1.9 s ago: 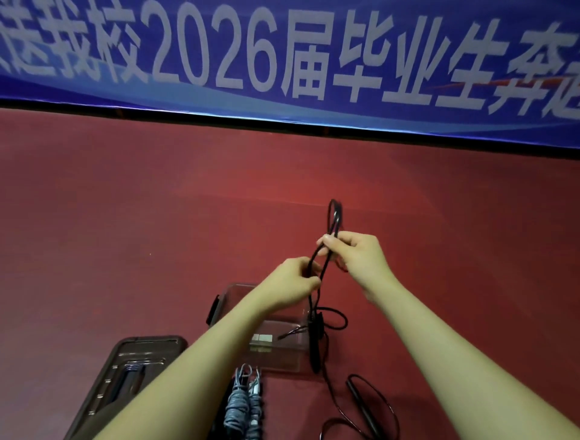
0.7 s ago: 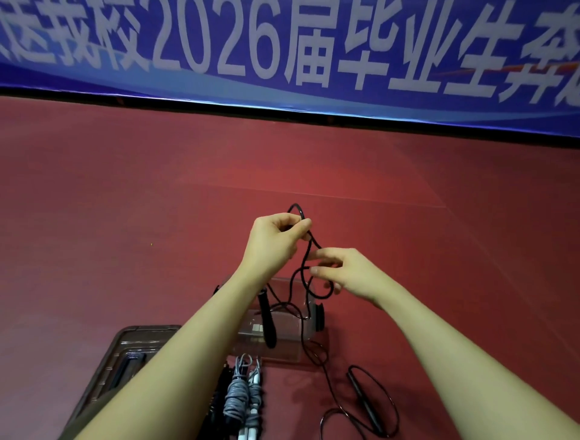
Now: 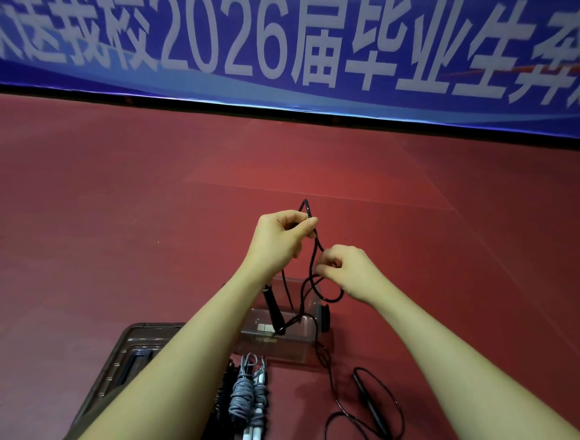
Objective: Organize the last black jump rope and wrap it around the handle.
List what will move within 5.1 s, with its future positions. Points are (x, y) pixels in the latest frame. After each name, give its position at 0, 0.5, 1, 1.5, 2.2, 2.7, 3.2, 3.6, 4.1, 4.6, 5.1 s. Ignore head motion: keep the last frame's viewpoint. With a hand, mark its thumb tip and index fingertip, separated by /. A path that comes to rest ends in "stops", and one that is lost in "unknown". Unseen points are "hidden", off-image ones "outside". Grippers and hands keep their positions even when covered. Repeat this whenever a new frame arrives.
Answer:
black jump rope: (306, 304) (311, 303) (328, 293) (309, 288) (337, 304) (321, 312) (320, 309) (330, 313) (328, 308) (337, 314) (341, 315)
left hand: (314, 217)/(315, 229) (302, 214)/(312, 215) (331, 253)/(324, 263) (306, 219)/(314, 226) (320, 253)/(329, 236) (321, 234)/(306, 245) (308, 203)/(316, 225) (337, 270)/(335, 275) (323, 221)/(326, 239) (316, 244)/(325, 237) (346, 260)/(321, 285)
right hand: (312, 265)/(313, 268) (314, 247)/(320, 258) (356, 201)/(346, 206) (319, 254)/(315, 261) (365, 213)/(358, 218) (365, 207)/(358, 213) (312, 259)/(311, 262) (361, 205)/(355, 212) (328, 269)/(324, 272) (380, 206)/(373, 208) (411, 202)/(402, 205)

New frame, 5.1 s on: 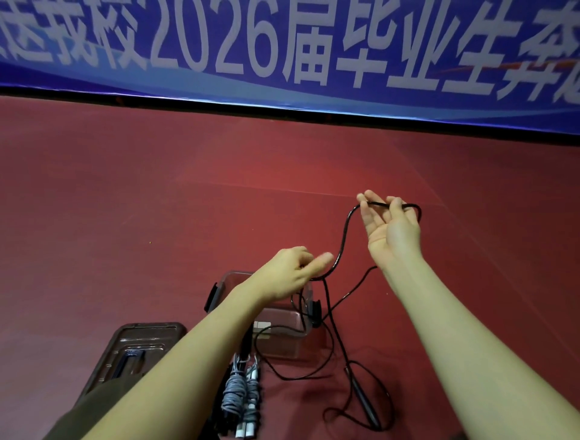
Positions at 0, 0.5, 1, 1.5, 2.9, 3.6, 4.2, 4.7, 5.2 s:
black jump rope: (328, 308) (332, 306) (322, 311) (324, 322) (308, 321) (299, 311) (301, 318) (299, 314) (303, 318)
left hand: (332, 255)/(309, 280) (316, 212)/(310, 255) (337, 265)/(316, 225) (316, 257)/(314, 268) (306, 259)/(312, 252) (305, 234)/(311, 239) (315, 252)/(317, 266) (304, 228)/(309, 241) (286, 220)/(298, 233)
right hand: (395, 197)/(386, 200) (321, 247)/(314, 263) (334, 248)/(322, 243) (356, 225)/(340, 226) (324, 250)/(319, 252) (316, 267)/(314, 274) (349, 226)/(337, 231) (298, 274)/(289, 282) (284, 288)/(287, 290)

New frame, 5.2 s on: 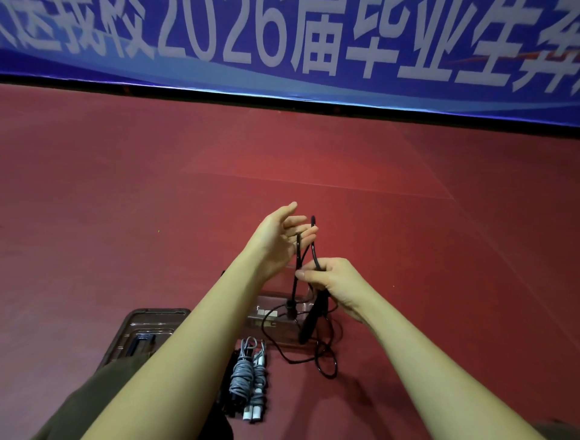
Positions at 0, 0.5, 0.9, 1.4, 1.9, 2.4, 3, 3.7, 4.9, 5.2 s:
black jump rope: (313, 304) (318, 281) (329, 266) (314, 253) (312, 248) (305, 246) (288, 259) (308, 235) (306, 258) (304, 238)
left hand: (297, 207)/(308, 220) (306, 258)/(319, 250) (350, 283)/(331, 263) (303, 247)/(300, 240) (298, 245)/(294, 238) (300, 240)/(292, 239) (300, 201)/(286, 223) (295, 194)/(280, 203) (282, 252)/(280, 247) (288, 239)/(282, 233)
right hand: (294, 275)/(297, 276) (330, 229)/(328, 232) (351, 213)/(349, 213) (338, 234)/(329, 212) (326, 234)/(331, 232) (315, 229)/(321, 228) (307, 234)/(312, 268) (346, 216)/(333, 247) (345, 241)/(332, 244) (331, 246)/(320, 252)

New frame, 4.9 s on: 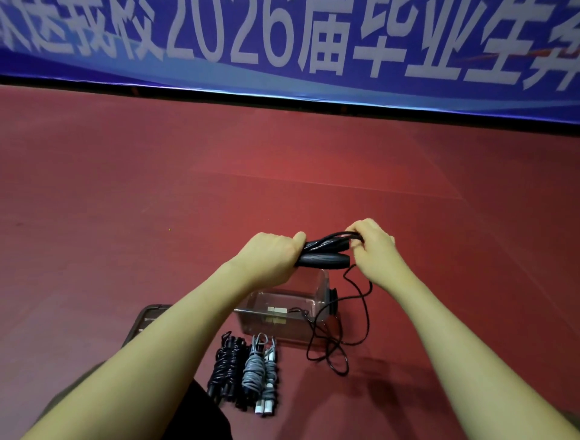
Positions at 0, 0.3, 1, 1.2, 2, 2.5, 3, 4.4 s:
black jump rope: (319, 255) (317, 236) (320, 257) (328, 265) (305, 227) (314, 262) (328, 267) (325, 269)
left hand: (295, 249)/(294, 245) (302, 237)/(296, 231) (296, 252)/(296, 246) (307, 258)/(309, 254) (284, 238)/(281, 234) (291, 255)/(295, 248) (304, 253)/(308, 250) (295, 258)/(300, 259)
right hand: (357, 239)/(344, 242) (343, 243)/(333, 250) (329, 220)/(339, 216) (329, 230)/(343, 227) (318, 266)/(324, 268) (326, 228)/(329, 225) (329, 235)/(343, 243) (320, 231)/(343, 236)

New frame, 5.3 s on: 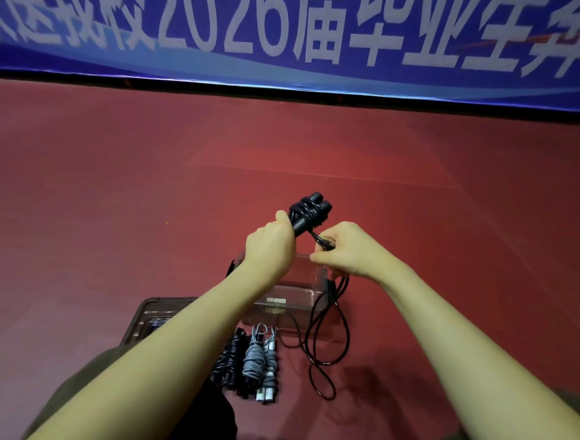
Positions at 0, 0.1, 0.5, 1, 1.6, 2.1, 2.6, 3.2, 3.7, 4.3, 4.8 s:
black jump rope: (304, 220) (298, 225) (312, 251) (322, 271) (306, 206) (300, 239) (322, 273) (301, 213) (309, 243) (316, 251) (321, 280)
left hand: (281, 229)/(280, 224) (271, 235)/(274, 228) (284, 243)/(290, 236) (297, 257)/(303, 258) (291, 219)/(288, 198) (273, 238)/(271, 236) (301, 242)/(301, 250) (284, 227)/(278, 213) (282, 240)/(280, 237) (285, 236)/(281, 239) (307, 255)/(294, 259)
right hand: (316, 255)/(323, 261) (320, 257)/(320, 262) (318, 218)/(312, 213) (324, 217)/(352, 235) (306, 259)/(322, 266) (321, 220)/(312, 218) (337, 220)/(327, 224) (314, 267)/(311, 268) (328, 225)/(309, 216) (318, 222)/(320, 225) (317, 220)/(336, 235)

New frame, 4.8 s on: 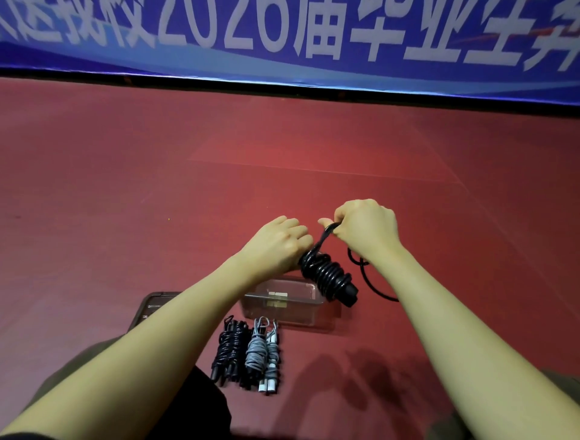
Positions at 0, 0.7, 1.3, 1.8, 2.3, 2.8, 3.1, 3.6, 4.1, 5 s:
black jump rope: (322, 270) (301, 211) (310, 247) (324, 273) (315, 192) (301, 223) (311, 248) (329, 275) (312, 190) (303, 246)
left hand: (308, 246)/(296, 251) (287, 225)/(276, 213) (287, 228)/(281, 221) (303, 245)/(298, 246) (316, 224)/(300, 219) (276, 230)/(272, 217) (295, 239)/(292, 232) (291, 257)/(299, 252) (312, 215)/(291, 196) (285, 240)/(283, 238)
right hand: (318, 212)/(337, 227) (318, 257)/(323, 262) (318, 219)/(313, 219) (328, 211)/(333, 218) (321, 235)/(324, 240) (314, 231)/(313, 234) (326, 225)/(314, 224) (331, 215)/(333, 227) (326, 220)/(335, 222) (305, 256)/(316, 244)

